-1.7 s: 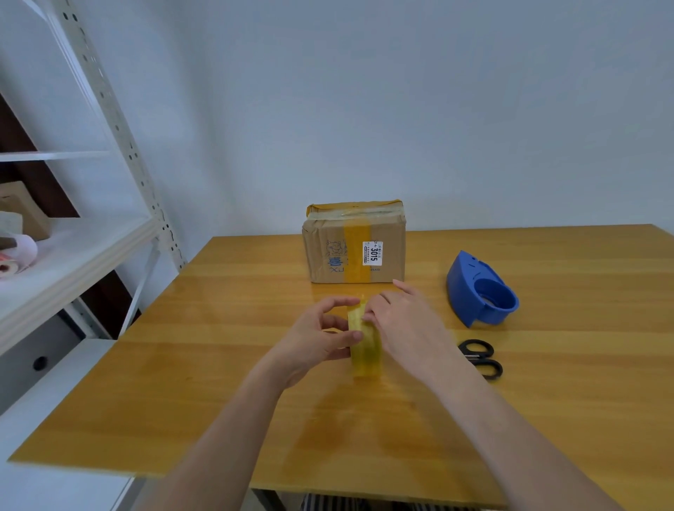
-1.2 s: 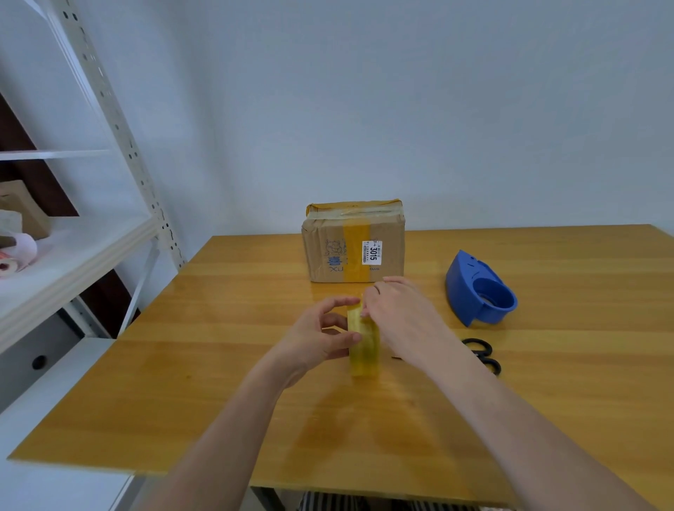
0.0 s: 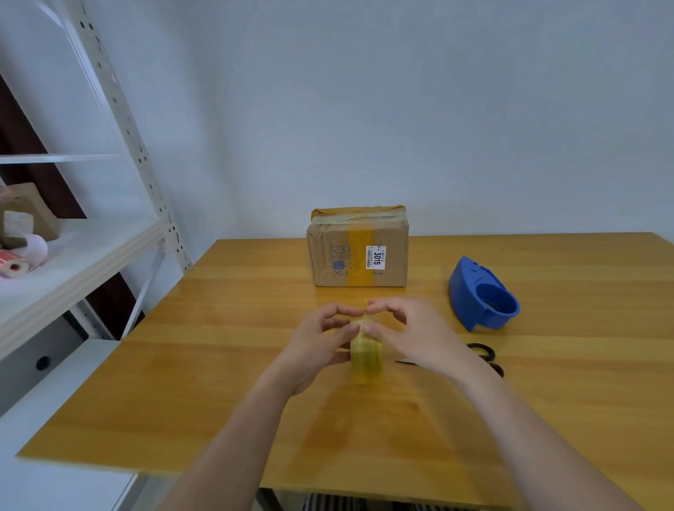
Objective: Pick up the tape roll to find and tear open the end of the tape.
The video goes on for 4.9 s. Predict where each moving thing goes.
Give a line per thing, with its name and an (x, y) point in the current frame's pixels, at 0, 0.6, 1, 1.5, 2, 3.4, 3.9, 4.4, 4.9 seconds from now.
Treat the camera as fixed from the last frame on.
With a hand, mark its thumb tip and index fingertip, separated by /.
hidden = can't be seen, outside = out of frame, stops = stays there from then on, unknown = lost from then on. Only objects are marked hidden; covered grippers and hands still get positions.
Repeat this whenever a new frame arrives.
left hand: (360, 325)/(366, 317) (370, 349)/(370, 314) (371, 353)/(371, 312) (369, 341)/(372, 311) (348, 313)/(358, 314) (358, 317)/(357, 310) (352, 318)/(363, 316) (361, 316)/(363, 313) (359, 318)/(355, 310)
right hand: (360, 325)/(361, 311) (368, 322)/(373, 328) (369, 307)/(375, 314) (368, 301)/(375, 309) (365, 308)/(376, 314) (377, 313)/(372, 311) (377, 317)/(372, 315) (387, 307)/(371, 303) (372, 312)/(368, 317)

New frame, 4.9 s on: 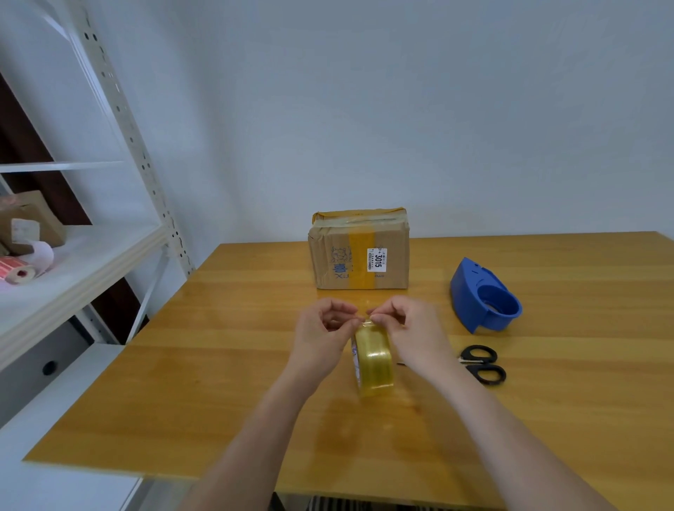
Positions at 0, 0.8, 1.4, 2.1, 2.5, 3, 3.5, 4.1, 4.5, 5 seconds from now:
yellowish clear tape roll: (373, 356) (368, 350) (366, 344) (382, 308) (402, 301) (407, 298) (403, 299) (410, 301) (426, 301) (426, 301)
left hand: (360, 321)/(356, 313) (360, 320)/(347, 304) (357, 340)/(357, 320) (369, 318)/(358, 292) (367, 305)/(369, 295) (370, 298)/(373, 299) (380, 304)/(376, 303) (386, 327)/(378, 308) (391, 338)/(397, 306) (367, 338)/(382, 331)
right hand: (372, 315)/(369, 320) (382, 315)/(383, 300) (388, 333)/(386, 320) (402, 310)/(409, 292) (425, 297)/(432, 283) (428, 286)/(431, 278) (424, 295)/(432, 283) (442, 302)/(446, 283) (464, 305)/(457, 287) (484, 364)/(475, 350)

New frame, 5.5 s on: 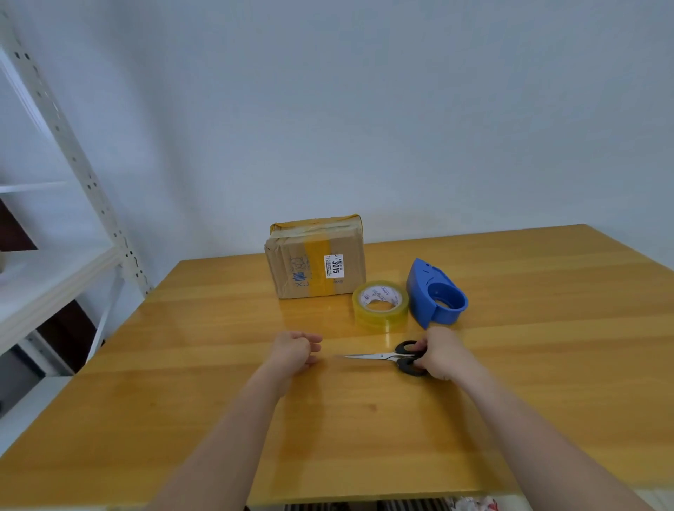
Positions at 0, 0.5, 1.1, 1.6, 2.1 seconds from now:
black-handled scissors: (393, 356) (319, 315) (308, 307) (315, 310) (313, 308)
left hand: (303, 348)/(320, 341) (276, 314)/(272, 321) (271, 308)/(271, 311) (279, 313)/(279, 320) (269, 292)/(268, 296)
right hand: (416, 358)/(414, 350) (340, 319)/(341, 306) (329, 304)/(326, 296) (337, 302)/(334, 301) (333, 293)/(335, 285)

